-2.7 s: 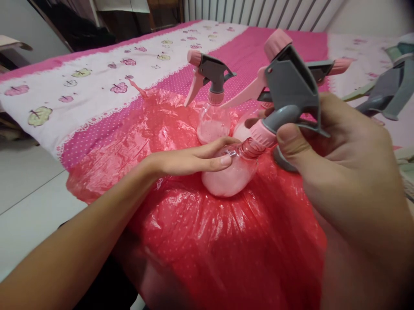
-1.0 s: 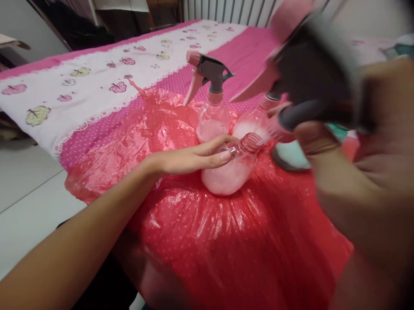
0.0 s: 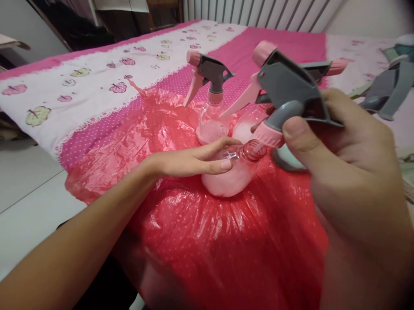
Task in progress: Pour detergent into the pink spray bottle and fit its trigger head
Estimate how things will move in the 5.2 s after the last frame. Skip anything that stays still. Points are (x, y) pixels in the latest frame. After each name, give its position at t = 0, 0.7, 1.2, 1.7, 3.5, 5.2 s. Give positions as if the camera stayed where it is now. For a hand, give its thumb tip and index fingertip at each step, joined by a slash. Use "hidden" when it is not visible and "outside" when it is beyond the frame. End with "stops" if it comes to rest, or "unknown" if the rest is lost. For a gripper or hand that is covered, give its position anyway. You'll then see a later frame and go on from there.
grey and pink trigger head: (287, 89) (291, 88) hidden hidden (310, 76) hidden
left hand: (243, 164)/(251, 137) (240, 167)/(252, 140) (231, 169)/(245, 146) (234, 184)/(253, 155) (239, 174)/(257, 148) (242, 168)/(255, 145)

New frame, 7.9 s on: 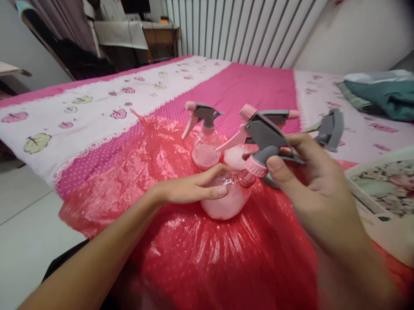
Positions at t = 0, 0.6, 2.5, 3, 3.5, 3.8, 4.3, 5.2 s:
pink spray bottle body: (226, 197) (224, 193) hidden hidden hidden (237, 194) (235, 195) (229, 198)
grey and pink trigger head: (264, 139) (253, 139) (293, 122) (273, 134) (270, 135) (261, 146) (254, 146) (253, 153)
left hand: (233, 194)/(248, 168) (228, 187)/(231, 156) unknown
right hand: (264, 156)/(265, 150) (256, 150)/(250, 139) (266, 147)/(263, 147) (249, 157)/(263, 155) (250, 161)/(262, 155) (246, 171)/(256, 162) (241, 168)/(254, 160) (241, 174)/(246, 169)

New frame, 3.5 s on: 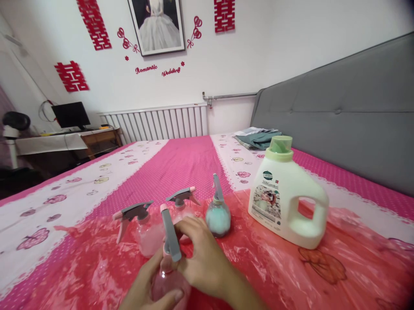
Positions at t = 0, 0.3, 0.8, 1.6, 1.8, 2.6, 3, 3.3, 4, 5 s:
pink spray bottle body: hidden (173, 289) (171, 291) (166, 299) (165, 298) (164, 303) stops
grey and pink trigger head: (170, 234) (171, 241) (169, 241) (168, 249) (165, 248) (164, 250) (168, 254) (168, 252) (165, 251) (165, 249)
right hand: (160, 262)/(167, 252) (166, 267)/(167, 257) (165, 264)/(169, 255) (162, 273)/(165, 265) (156, 272)/(165, 266) (155, 272)/(163, 267) (150, 272)/(160, 265) (146, 272)/(161, 264) (147, 271)/(160, 266) (151, 269)/(158, 267)

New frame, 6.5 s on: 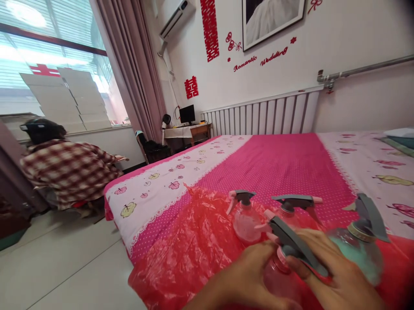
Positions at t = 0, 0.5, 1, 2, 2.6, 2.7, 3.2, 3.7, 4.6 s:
grey and pink trigger head: (291, 244) (295, 242) (294, 238) (290, 238) (301, 234) (297, 237) (299, 237) (295, 236) (296, 235)
left hand: outside/(302, 257) outside/(296, 255) (305, 309)/(299, 254) (307, 309)/(301, 253) outside/(304, 254) outside/(302, 253) outside/(301, 254) stops
right hand: (285, 253)/(281, 242) (286, 251)/(282, 241) (287, 244)/(285, 246) (285, 245)/(280, 248) (290, 241)/(288, 243) (287, 242)/(285, 244) (287, 245)/(285, 245) (287, 243)/(283, 244) (290, 243)/(280, 238)

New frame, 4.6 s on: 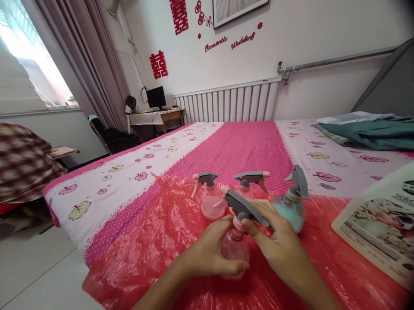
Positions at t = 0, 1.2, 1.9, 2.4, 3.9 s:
grey and pink trigger head: (243, 209) (241, 211) (244, 209) (247, 205) (332, 192)
left hand: (251, 273)/(250, 224) (252, 273)/(251, 224) (255, 269)/(253, 226) (258, 270)/(252, 226) (239, 231)/(251, 242)
right hand: (236, 218)/(231, 215) (232, 221)/(234, 222) (237, 219)/(236, 217) (240, 217)/(240, 214) (334, 186)/(325, 206)

